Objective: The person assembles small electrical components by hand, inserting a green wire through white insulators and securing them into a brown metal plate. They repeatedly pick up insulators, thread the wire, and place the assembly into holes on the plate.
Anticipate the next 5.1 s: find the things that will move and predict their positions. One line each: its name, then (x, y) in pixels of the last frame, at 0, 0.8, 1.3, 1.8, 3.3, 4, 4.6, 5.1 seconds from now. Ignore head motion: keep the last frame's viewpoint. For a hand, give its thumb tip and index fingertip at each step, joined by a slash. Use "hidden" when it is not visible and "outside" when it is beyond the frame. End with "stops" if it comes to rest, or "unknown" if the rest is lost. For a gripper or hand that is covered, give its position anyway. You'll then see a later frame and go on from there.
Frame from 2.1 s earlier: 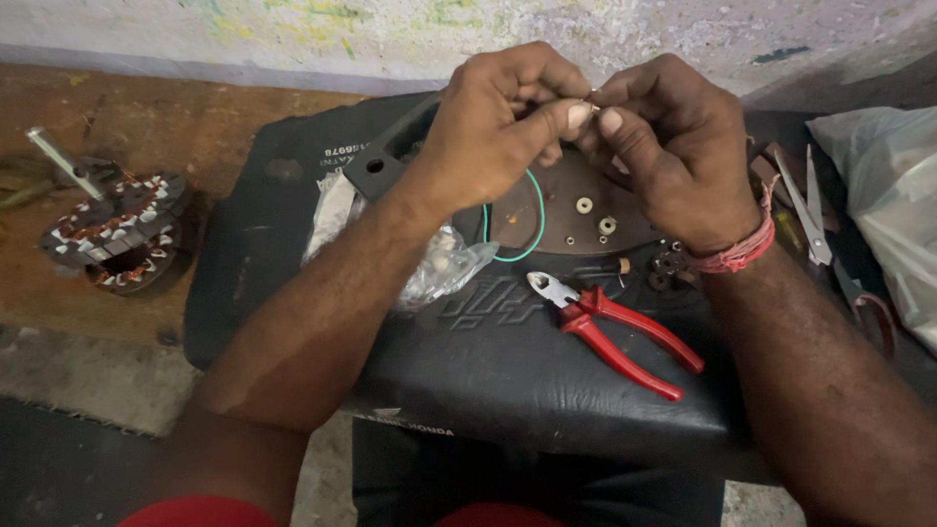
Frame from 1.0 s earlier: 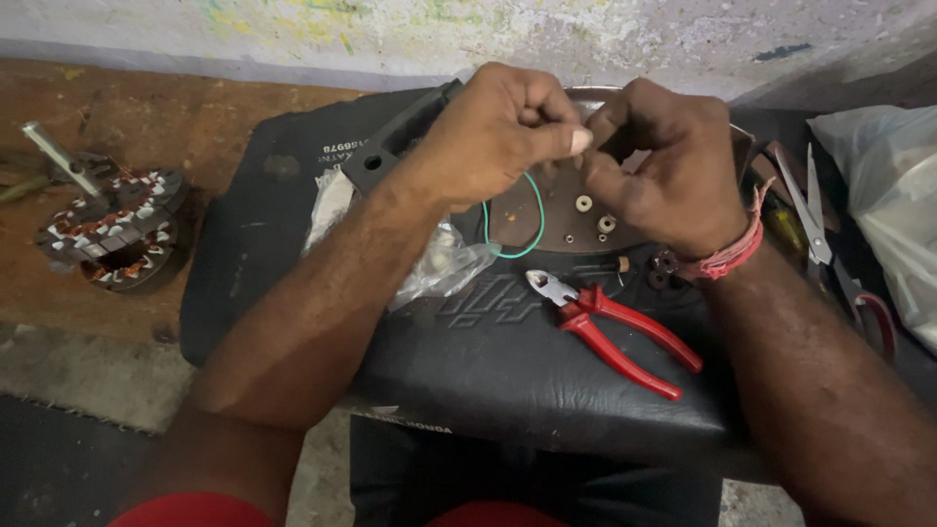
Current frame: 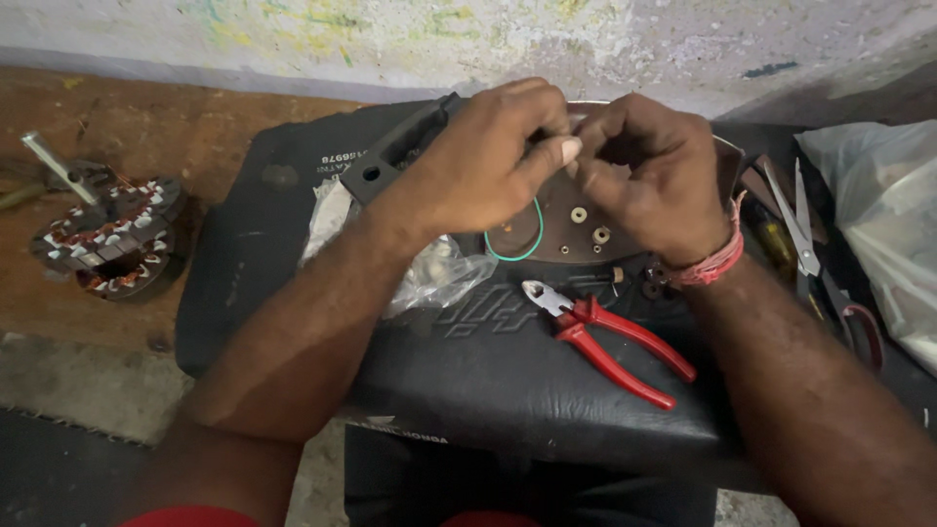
small metal screw: (574, 138) (583, 143) (576, 127) (578, 132) (581, 130) (576, 134) (564, 148) (554, 159)
left hand: (573, 149)/(551, 145) (576, 133)/(554, 138) (562, 133)/(566, 120) (574, 143)/(579, 102) (578, 142)/(580, 120) (579, 146)/(565, 132) (570, 139)/(532, 148) (549, 168)/(543, 157)
right hand: (583, 167)/(585, 159) (576, 153)/(587, 141) (591, 136)/(591, 124) (601, 120)/(616, 115) (603, 120)/(611, 105) (594, 134)/(583, 134) (572, 157)/(577, 148) (569, 172)/(584, 169)

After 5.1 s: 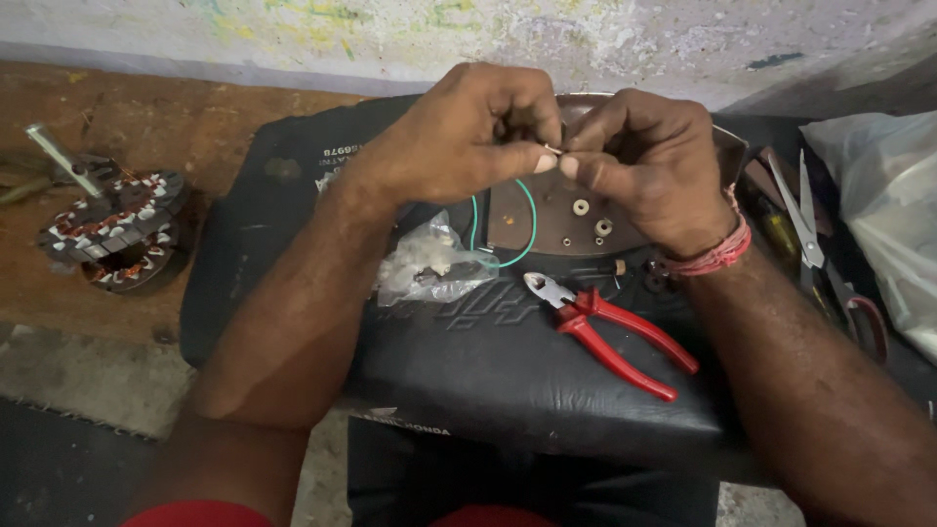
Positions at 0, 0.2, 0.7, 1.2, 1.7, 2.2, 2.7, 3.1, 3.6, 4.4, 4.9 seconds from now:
small metal screw: (553, 149) (554, 148) (556, 146) (558, 143) (568, 126) (579, 108) (546, 84) (529, 45) (559, 80) (600, 129) (592, 118)
left hand: (548, 159)/(541, 148) (550, 144)/(518, 157) (567, 135)/(563, 109) (567, 114)/(575, 106) (564, 114)/(577, 98) (563, 110)/(578, 81) (554, 100)/(566, 80) (513, 29)/(518, 28) (570, 106)/(565, 98) (595, 159)/(578, 145) (597, 151)/(568, 138)
right hand: (568, 163)/(583, 159) (565, 168)/(581, 164) (573, 155)/(589, 150) (569, 154)/(585, 146) (568, 156)/(581, 148) (573, 153)/(585, 148) (577, 151)/(590, 144) (604, 191)/(609, 169) (624, 217)/(629, 214) (626, 119)/(620, 118) (609, 127)/(617, 130)

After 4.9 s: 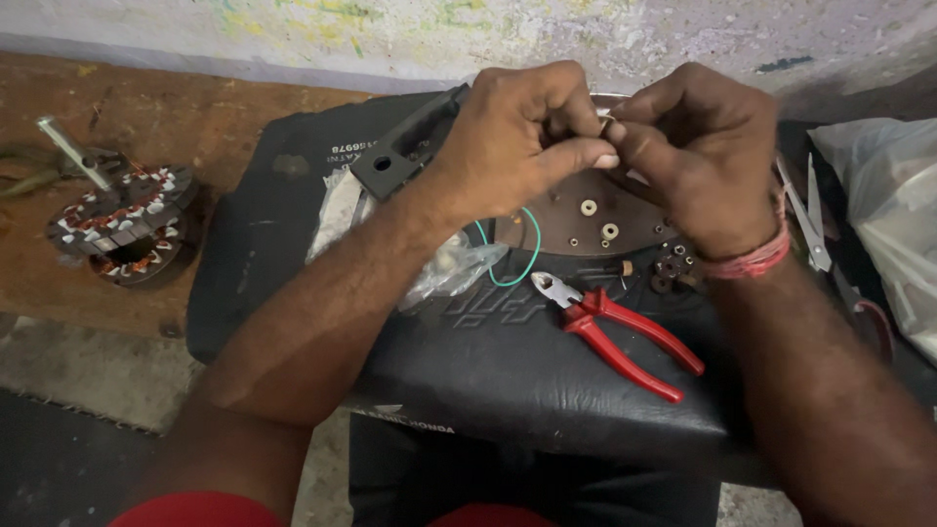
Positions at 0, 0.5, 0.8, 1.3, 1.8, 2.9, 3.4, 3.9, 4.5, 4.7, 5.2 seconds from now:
green wire: (536, 228) (536, 228) (536, 228) (437, 179) (502, 261) (554, 204) (552, 201) (551, 198) (557, 201) (557, 200) (547, 197)
small metal screw: (606, 117) (570, 85) hidden hidden hidden (582, 94) (588, 86) (593, 90) (601, 86) (603, 80) (589, 80)
left hand: (610, 150)/(582, 137) (561, 89)/(555, 74) outside (525, 27)/(511, 24) (526, 40)/(519, 23) (578, 104)/(573, 99) (576, 103)/(570, 103) (582, 113)/(577, 107) (591, 113)/(578, 110) (587, 106)/(577, 101) (576, 96)/(589, 59)
right hand: (622, 126)/(630, 130) (598, 152)/(590, 108) (497, 232)/(475, 180) (442, 286)/(430, 223) (520, 186)/(521, 177) (597, 128)/(594, 75) (583, 133)/(598, 65) (581, 129)/(598, 65) (591, 127)/(618, 80) (591, 125)/(618, 92) (588, 130)/(602, 100)

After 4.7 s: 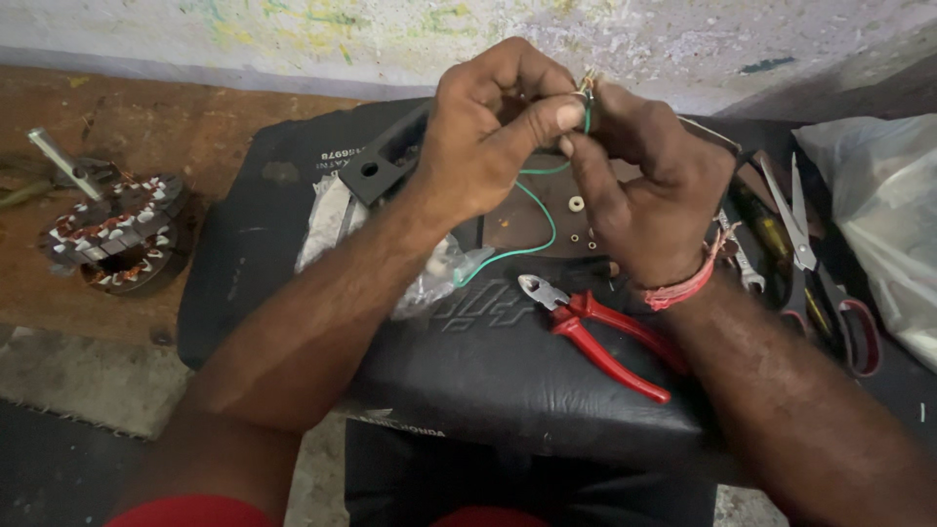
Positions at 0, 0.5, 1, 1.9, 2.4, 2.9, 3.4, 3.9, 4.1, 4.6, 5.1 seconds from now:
green wire: (539, 202) (531, 198) (534, 199) (552, 209) (537, 208) (467, 150) (450, 169) (460, 167) (454, 175) (441, 194) (436, 203)
small metal screw: (587, 83) (575, 84) (573, 81) (586, 112) hidden hidden hidden hidden (506, 47) (509, 64) (527, 113)
small clear plastic bag of insulators: (441, 272) (441, 272) (441, 272) (441, 272) (441, 272) (441, 272) (441, 272) (441, 272) (426, 263) (427, 263) (413, 264)
left hand: (572, 109)/(563, 105) (562, 99)/(574, 63) (561, 96)/(579, 64) (564, 113)/(577, 107) (560, 117)/(566, 112) (457, 22)/(439, 50) (507, 75)/(505, 67) (503, 51)/(502, 34) (515, 56)/(508, 33) (517, 69)/(509, 54) (527, 95)/(520, 78)
right hand: (577, 127)/(602, 95) (575, 133)/(588, 103) (571, 135)/(577, 104) (589, 120)/(587, 112) (615, 140)/(618, 122) (621, 206)/(619, 180) (595, 209)/(584, 189) (526, 314)/(498, 202) (481, 296)/(454, 266) (487, 296)/(475, 234) (474, 313)/(440, 267)

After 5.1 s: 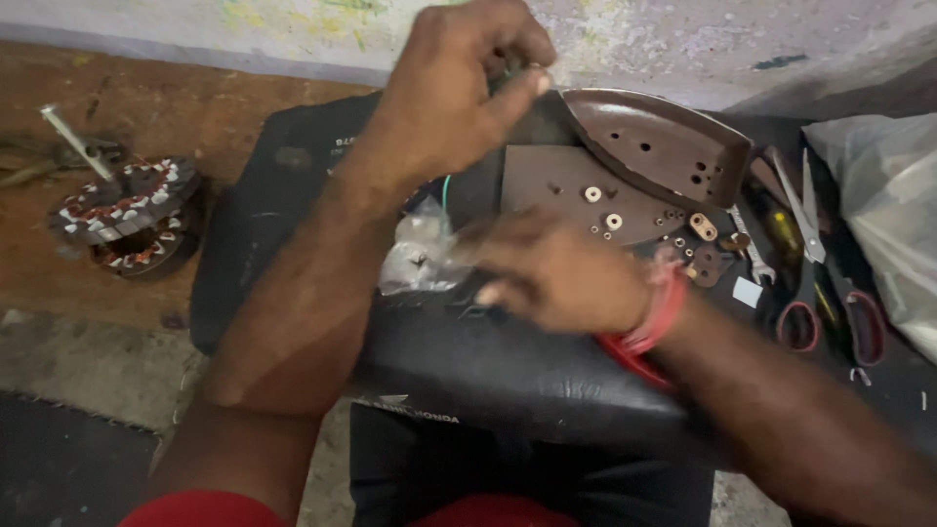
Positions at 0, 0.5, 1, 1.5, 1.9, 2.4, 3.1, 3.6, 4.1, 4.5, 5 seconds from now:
green wire: (445, 190) (438, 100) (436, 101) (433, 102) (435, 105) (438, 103) (437, 107) (443, 106) (478, 108) (481, 106) (562, 173)
small metal screw: (540, 99) (554, 143) (556, 145) (554, 145) (556, 150) (559, 148) (560, 151) (571, 143) (616, 167) (619, 160) (624, 152)
white ceramic insulator: (613, 221) (613, 221) (630, 187) (626, 207) (621, 194) (613, 175) hidden hidden (623, 165) (627, 158) (635, 151)
small clear plastic bag of insulators: (422, 253) (441, 255) stops
left hand: (542, 79)/(535, 62) (549, 153)/(563, 136) (550, 157)/(561, 141) (550, 160)/(559, 140) (550, 162)/(558, 148) (555, 161)/(567, 144) (555, 162)/(563, 148) (566, 157)/(576, 134) (603, 169)/(612, 161) (605, 158)/(613, 150) (616, 142)/(616, 129)
right hand: (482, 304)/(448, 256) (633, 227)/(624, 197) (643, 200)/(630, 182) (633, 222)/(627, 202) (600, 210)/(582, 188) (619, 175)/(608, 152) (622, 232)/(615, 209) (582, 229)/(580, 211) (621, 181)/(637, 140) (622, 173)/(661, 110) (631, 173)/(661, 158)

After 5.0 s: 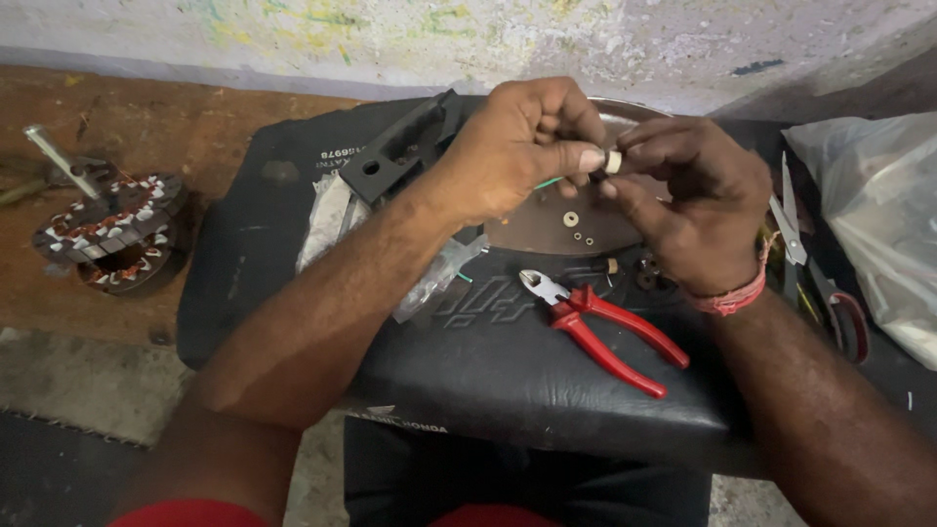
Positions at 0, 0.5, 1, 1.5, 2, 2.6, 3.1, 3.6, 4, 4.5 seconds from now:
green wire: (546, 183) (451, 191) (459, 178) (456, 172) (454, 176) (459, 278) (608, 153) (462, 172) (462, 172) (560, 148)
small metal screw: (605, 161) (613, 148) (614, 149) (618, 155) (614, 154) (610, 154) (618, 154) (610, 156) (595, 139) (595, 155)
white ceramic insulator: (613, 161) (623, 151) (622, 149) (625, 154) (626, 149) (620, 155) (628, 157) (621, 157) (595, 138) (601, 155)
left hand: (597, 152)/(596, 140) (606, 161)/(606, 150) (601, 165)/(614, 156) (605, 163)/(617, 160) (591, 155)/(609, 152) (598, 155)/(606, 155) (593, 155)/(604, 152) (598, 166)/(597, 162) (583, 142)/(586, 136) (587, 153)/(589, 145)
right hand: (612, 181)/(640, 166) (619, 165)/(645, 161) (621, 153)/(639, 146) (623, 157)/(646, 155) (627, 154)/(646, 144) (614, 161)/(636, 149) (626, 157)/(643, 143) (618, 163)/(639, 154) (603, 176)/(628, 165) (599, 226)/(594, 199)

